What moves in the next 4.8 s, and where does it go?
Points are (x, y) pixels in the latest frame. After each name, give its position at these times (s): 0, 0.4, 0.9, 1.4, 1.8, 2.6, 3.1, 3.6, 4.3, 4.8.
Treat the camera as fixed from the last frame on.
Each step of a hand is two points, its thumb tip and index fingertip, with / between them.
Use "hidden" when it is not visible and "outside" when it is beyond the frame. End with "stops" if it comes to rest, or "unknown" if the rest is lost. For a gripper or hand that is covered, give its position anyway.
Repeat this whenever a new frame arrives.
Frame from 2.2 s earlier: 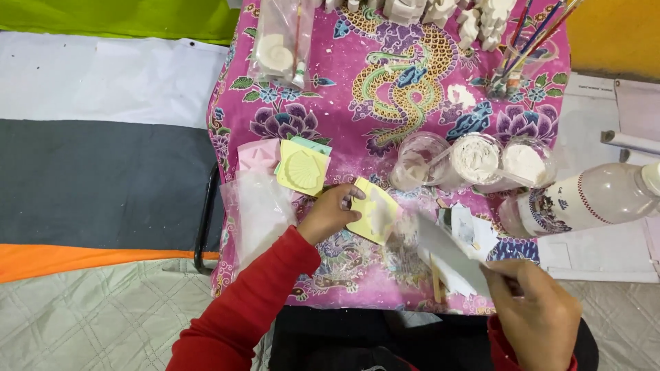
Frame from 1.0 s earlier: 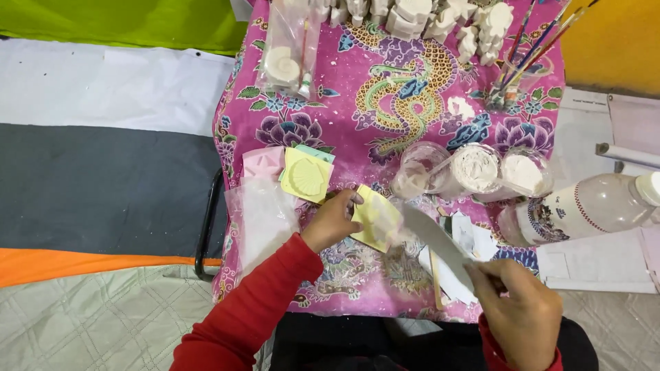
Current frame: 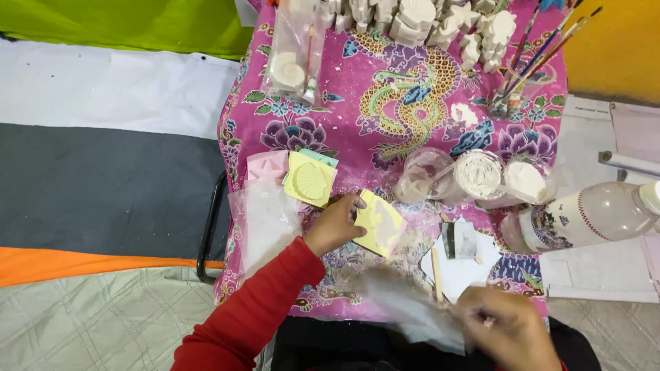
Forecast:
white paper card: (415, 312) (414, 302) (394, 338) (417, 298) (411, 305) (394, 338) (421, 269) (443, 255) (393, 329) (411, 291)
left hand: (361, 233)/(362, 206) (361, 226)/(360, 205) (359, 220)/(355, 203) (356, 217)/(351, 202) (354, 215)/(351, 195) stops
right hand: (457, 324)/(451, 320) (464, 312)/(465, 309) (451, 338)/(447, 338) (467, 316)/(465, 320) (464, 313)/(467, 318) (441, 334)/(453, 343) (461, 300)/(458, 300) (471, 278)/(478, 281) (444, 323)/(450, 329) (449, 311)/(452, 315)

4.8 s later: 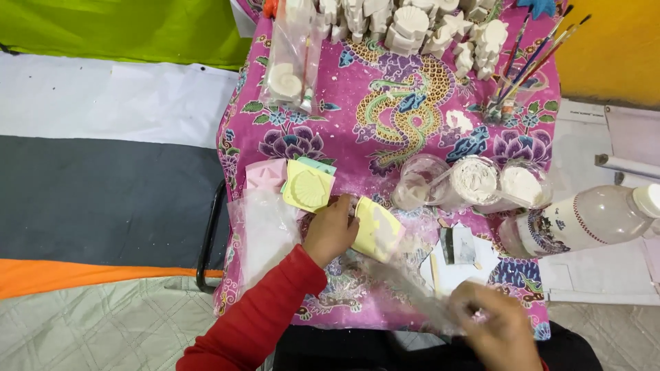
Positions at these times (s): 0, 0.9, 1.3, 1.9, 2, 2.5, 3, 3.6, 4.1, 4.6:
white paper card: (410, 294) (390, 351) (444, 266) (454, 263) (392, 351) (423, 288) (456, 263) (454, 258) (395, 341) (414, 301)
right hand: (448, 313)/(451, 317) (445, 352)/(441, 353) (482, 298)/(483, 288) (486, 296)/(486, 286) (453, 350)/(455, 349) (468, 315)/(465, 311) (493, 288)/(501, 291) (490, 284)/(500, 289) (458, 342)/(446, 334) (463, 327)/(459, 320)

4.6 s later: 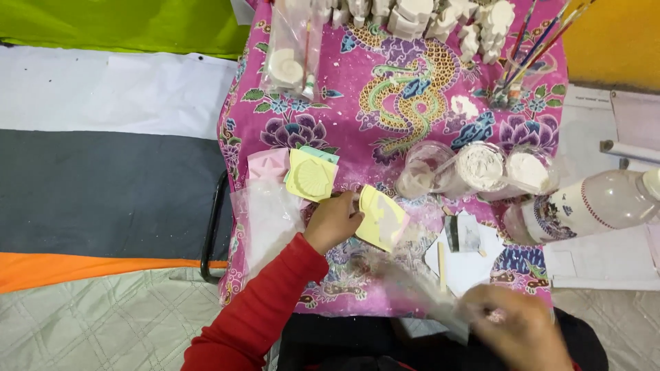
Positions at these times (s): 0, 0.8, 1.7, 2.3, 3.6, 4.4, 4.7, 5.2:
white paper card: (418, 294) (462, 255) (461, 248) (456, 251) (456, 260) (412, 328) (410, 323) (450, 269)
right hand: (467, 319)/(463, 313) (496, 282)/(498, 277) (504, 276)/(509, 266) (493, 283)/(495, 274) (496, 294)/(490, 281) (482, 335)/(468, 319) (469, 332)/(477, 264) (490, 258)/(496, 235)

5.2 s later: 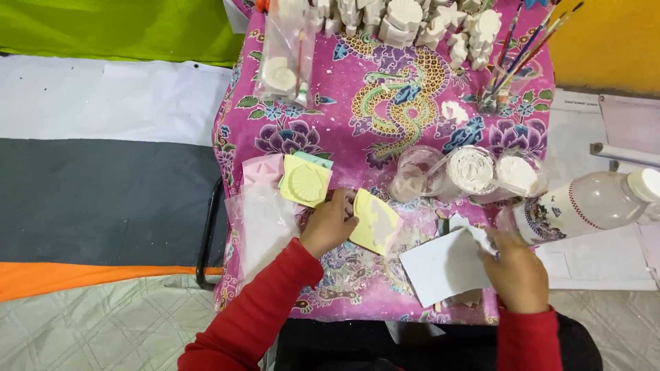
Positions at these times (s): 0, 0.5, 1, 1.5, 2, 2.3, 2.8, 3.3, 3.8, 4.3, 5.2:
white paper card: (445, 266) (431, 267) (431, 267) (431, 267) (431, 267) (440, 264) (438, 266) (461, 255) (411, 291) (388, 341) (380, 295)
yellow silicone mold filled with plaster: (375, 223) (376, 220) (371, 215) stops
left hand: (353, 221)/(350, 196) (356, 220)/(360, 214) (351, 215)/(355, 208) (350, 213)/(351, 205) (351, 216)/(352, 205) (349, 214)/(348, 203) (350, 215)/(350, 202) (350, 214)/(345, 200) (349, 213)/(345, 203) stops
right hand: (484, 254)/(489, 231) (407, 224)/(401, 214) (401, 215)/(400, 207) (398, 211)/(396, 203) (443, 223)/(444, 215) (447, 271)/(468, 230) (464, 272)/(484, 233) (489, 281)/(496, 263) (469, 309)/(454, 284) (451, 334)/(443, 329) (443, 269)/(432, 259)

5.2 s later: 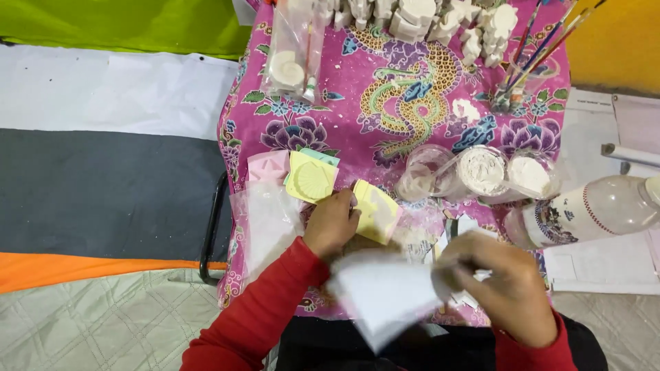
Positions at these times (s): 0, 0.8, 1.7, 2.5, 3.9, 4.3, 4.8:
white paper card: (387, 297) (394, 315) (400, 356) (438, 245) (399, 307) (432, 253) (386, 305)
right hand: (451, 273)/(441, 263) (448, 318)/(442, 310) (449, 348)/(450, 344) (476, 274)/(476, 271) (452, 310)/(445, 299) (463, 273)/(464, 267) (452, 292)/(450, 289)

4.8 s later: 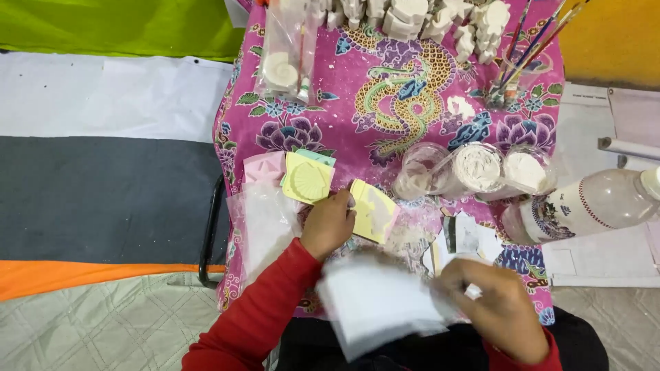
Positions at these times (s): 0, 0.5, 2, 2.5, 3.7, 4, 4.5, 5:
white paper card: (382, 305) (411, 296) (417, 246) (389, 320) (397, 305) (404, 274) (388, 343) (401, 307)
right hand: (447, 290)/(445, 287) (465, 281)/(496, 277) (473, 266)/(472, 254) (448, 314)/(436, 308) (454, 303)/(450, 296) (467, 286)/(460, 280) (446, 329)/(436, 321) (448, 317)/(447, 316)

